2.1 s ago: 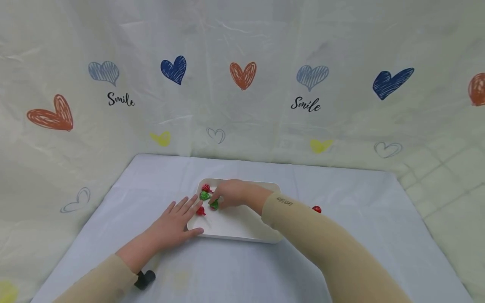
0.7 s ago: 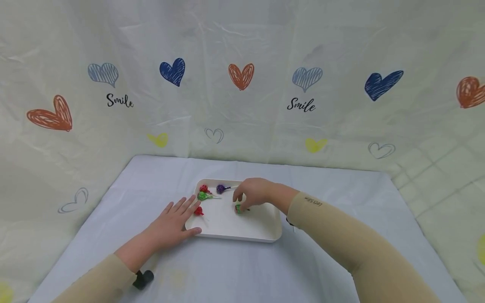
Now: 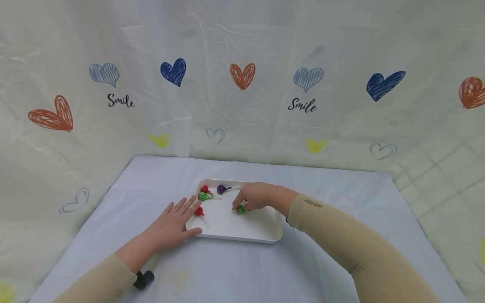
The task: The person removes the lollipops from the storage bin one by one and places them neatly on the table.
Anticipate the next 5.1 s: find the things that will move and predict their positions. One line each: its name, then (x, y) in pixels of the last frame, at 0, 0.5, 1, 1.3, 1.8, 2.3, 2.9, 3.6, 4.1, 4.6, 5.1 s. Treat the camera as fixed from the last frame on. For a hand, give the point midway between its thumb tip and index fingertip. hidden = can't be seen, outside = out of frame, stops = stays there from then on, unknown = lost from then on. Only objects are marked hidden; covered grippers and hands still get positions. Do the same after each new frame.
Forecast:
green lollipop: (242, 210) (245, 212) (246, 214) (246, 210) (252, 203) (269, 195) (306, 201) (326, 216) stops
right hand: (246, 211) (247, 213) (249, 213) (250, 210) (255, 201) (273, 192) (311, 198) (332, 213) (329, 213) (330, 212) (326, 204)

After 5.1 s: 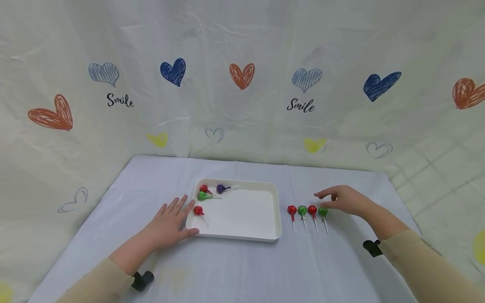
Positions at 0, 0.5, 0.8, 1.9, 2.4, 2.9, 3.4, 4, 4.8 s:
purple lollipop: (224, 189) (224, 189) (224, 189) (224, 189) (223, 188) (223, 189) (224, 189) (233, 198) (237, 201)
right hand: (324, 203) (306, 195) (289, 193) (238, 187) (234, 191) (237, 192) (236, 192) (246, 200) (248, 198)

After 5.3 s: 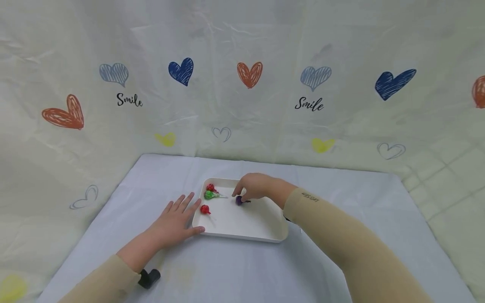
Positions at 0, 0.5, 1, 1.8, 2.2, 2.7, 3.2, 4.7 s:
purple lollipop: (242, 200) (240, 201) (243, 203) (247, 199) (254, 193) (274, 189) (309, 197) (343, 216)
right hand: (244, 200) (244, 202) (247, 205) (249, 200) (257, 194) (278, 187) (313, 194) (347, 214)

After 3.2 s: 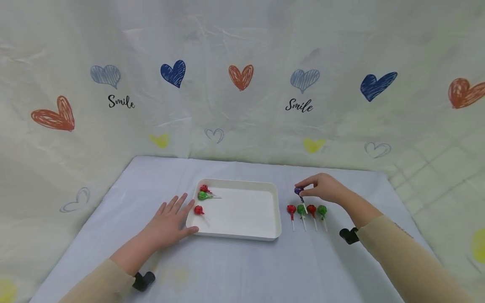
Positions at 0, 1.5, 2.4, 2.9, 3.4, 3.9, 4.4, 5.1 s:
purple lollipop: (300, 194) (332, 212) stops
right hand: (304, 192) (337, 211) (331, 200) (309, 192) (275, 191) (243, 198) (223, 210) (212, 219)

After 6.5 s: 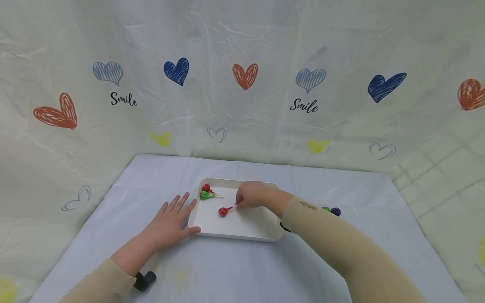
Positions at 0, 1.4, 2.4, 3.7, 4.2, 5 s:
red lollipop: (226, 210) (242, 210) (244, 210) (256, 201) (279, 195) (335, 205)
right hand: (244, 208) (250, 207) (246, 215) (258, 201) (281, 193) (338, 203)

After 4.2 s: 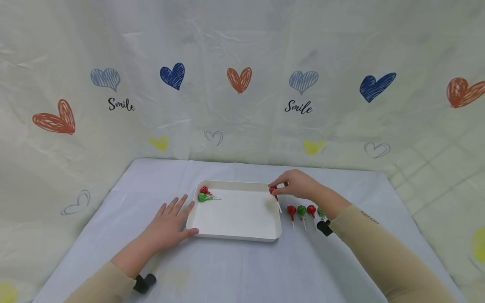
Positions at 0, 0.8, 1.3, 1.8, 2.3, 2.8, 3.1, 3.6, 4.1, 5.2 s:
red lollipop: (275, 194) (330, 204) (347, 213) (342, 214) stops
right hand: (277, 193) (333, 202) (349, 211) (345, 212) (345, 209) (343, 201) (331, 194) (298, 188) (264, 187) (222, 197)

